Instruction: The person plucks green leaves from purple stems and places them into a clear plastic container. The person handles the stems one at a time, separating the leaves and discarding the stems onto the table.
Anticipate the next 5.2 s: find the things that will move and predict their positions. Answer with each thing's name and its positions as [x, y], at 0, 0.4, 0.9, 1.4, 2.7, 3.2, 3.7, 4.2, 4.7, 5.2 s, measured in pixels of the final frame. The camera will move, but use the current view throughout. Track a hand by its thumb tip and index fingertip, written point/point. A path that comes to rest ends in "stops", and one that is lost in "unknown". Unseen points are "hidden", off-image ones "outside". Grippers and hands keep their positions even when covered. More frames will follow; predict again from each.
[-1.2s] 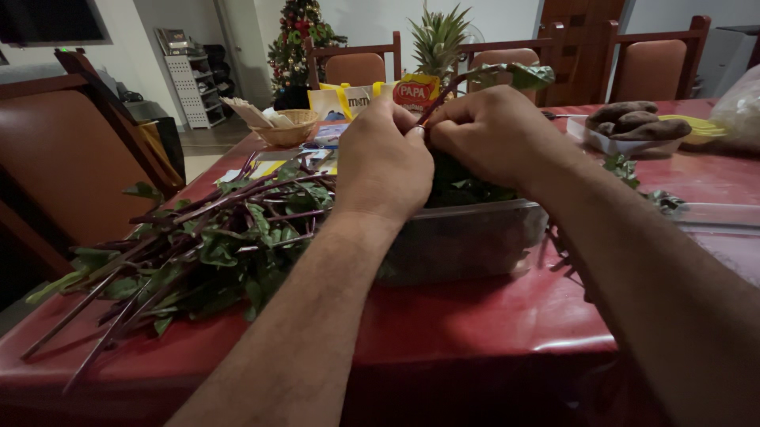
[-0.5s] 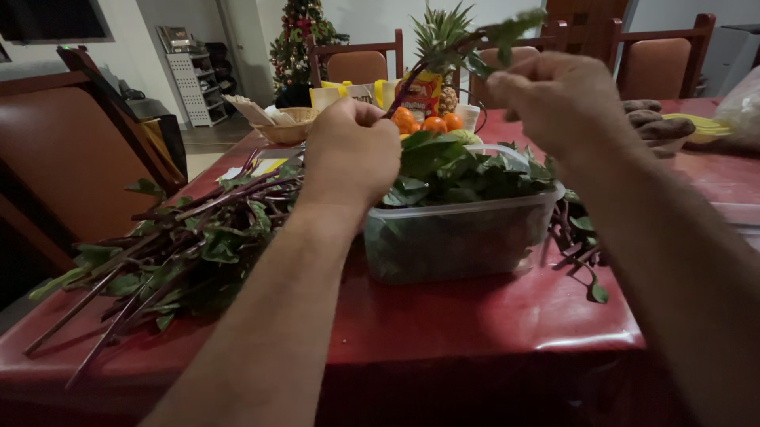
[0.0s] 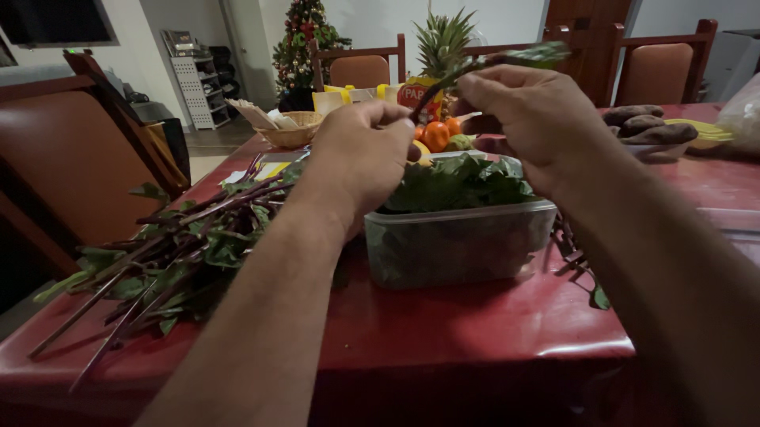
purple stem with green leaves: [449, 79] [446, 77] [451, 89] [455, 94] [453, 81] [467, 105] [456, 92] [441, 112] [449, 124] [452, 126]
left hand: [409, 120]/[416, 124] [401, 133]/[420, 88] [401, 145]/[415, 119] [422, 140]/[420, 133] [417, 116]/[425, 128] [435, 128]/[436, 135] [419, 121]/[420, 128] [412, 129]/[403, 129] [411, 138]/[400, 146] [423, 143]/[414, 146]
right hand: [468, 81]/[457, 89] [438, 108]/[426, 103] [474, 99]/[467, 94] [470, 106]/[463, 106] [485, 116]/[457, 113] [454, 134]/[441, 144] [458, 128]/[441, 124] [469, 122]/[483, 94] [470, 126]/[478, 117] [477, 130]/[478, 123]

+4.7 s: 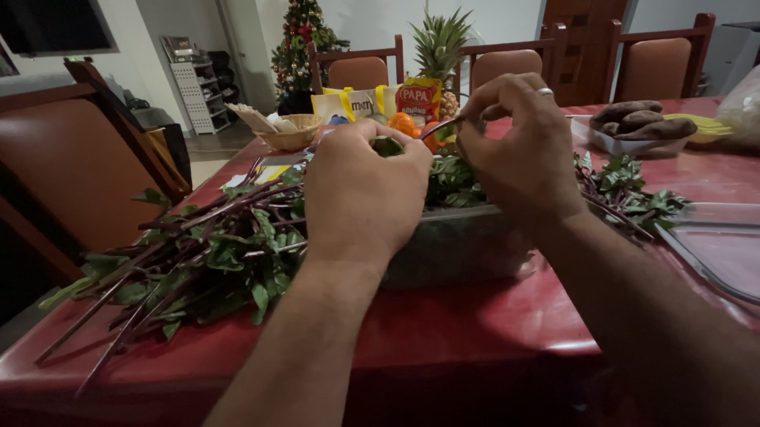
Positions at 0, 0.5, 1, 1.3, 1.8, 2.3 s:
purple stem with green leaves: [446, 123] [450, 126] [419, 118] [424, 133] [420, 131] [407, 102]
left hand: [409, 138]/[398, 146] [421, 143]/[412, 146] [382, 138]/[376, 140] [387, 143]/[382, 135] [385, 144]/[379, 137] [349, 120]/[350, 116]
right hand: [468, 125]/[476, 116] [475, 129]/[476, 121] [479, 123]/[473, 111] [461, 133]/[430, 101] [457, 135]/[444, 139] [479, 101]/[462, 98]

